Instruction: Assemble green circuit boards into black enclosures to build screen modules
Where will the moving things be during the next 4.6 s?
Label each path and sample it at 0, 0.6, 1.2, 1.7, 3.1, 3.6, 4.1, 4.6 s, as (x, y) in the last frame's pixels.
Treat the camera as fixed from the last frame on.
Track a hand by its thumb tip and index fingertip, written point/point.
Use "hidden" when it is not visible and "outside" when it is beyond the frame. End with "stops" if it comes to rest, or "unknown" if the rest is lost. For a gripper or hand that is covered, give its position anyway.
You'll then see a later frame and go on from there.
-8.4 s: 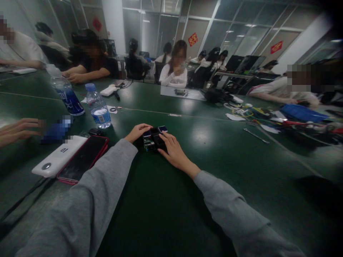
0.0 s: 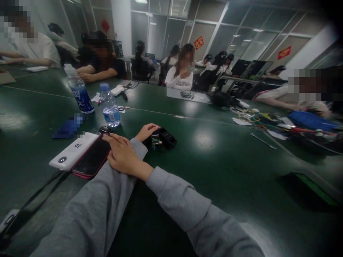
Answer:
black phone in dark red case: (94, 156) (95, 155) (108, 143) (119, 136) (126, 130) stops
right hand: (109, 152)/(103, 138) (97, 167)/(85, 153) (108, 153)/(104, 147) (105, 154)/(98, 152) (123, 137)/(127, 133) (162, 150)/(160, 138) (170, 145)/(172, 134) (170, 145)/(171, 135)

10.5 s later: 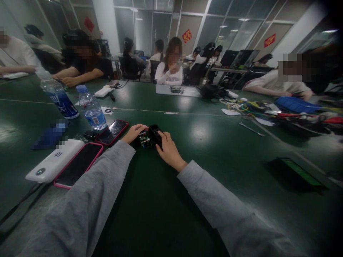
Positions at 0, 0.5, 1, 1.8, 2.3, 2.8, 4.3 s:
black plastic enclosure: (155, 135) (155, 135) (155, 135) (157, 135) (157, 136) (159, 137) (293, 177)
left hand: (146, 126)/(148, 128) (146, 126)/(148, 129) (146, 126)/(148, 129) (146, 126)/(148, 129) (146, 126)/(148, 129) (142, 121)/(145, 127) (142, 125)/(135, 131)
right hand: (158, 145)/(158, 132) (157, 145)/(158, 132) (158, 145)/(158, 132) (162, 136)/(166, 131) (158, 141)/(159, 132) (160, 139)/(163, 130) (272, 174)/(294, 162)

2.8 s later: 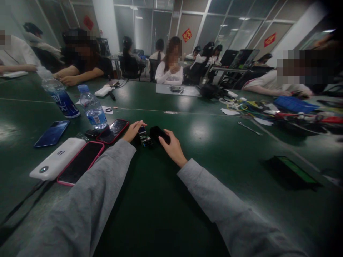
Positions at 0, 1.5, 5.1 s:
black plastic enclosure: (160, 136) (288, 174) hidden
left hand: (143, 121)/(146, 126) (143, 124)/(136, 130) (148, 143)/(142, 149)
right hand: (160, 138)/(164, 129) (268, 172)/(289, 160) unknown

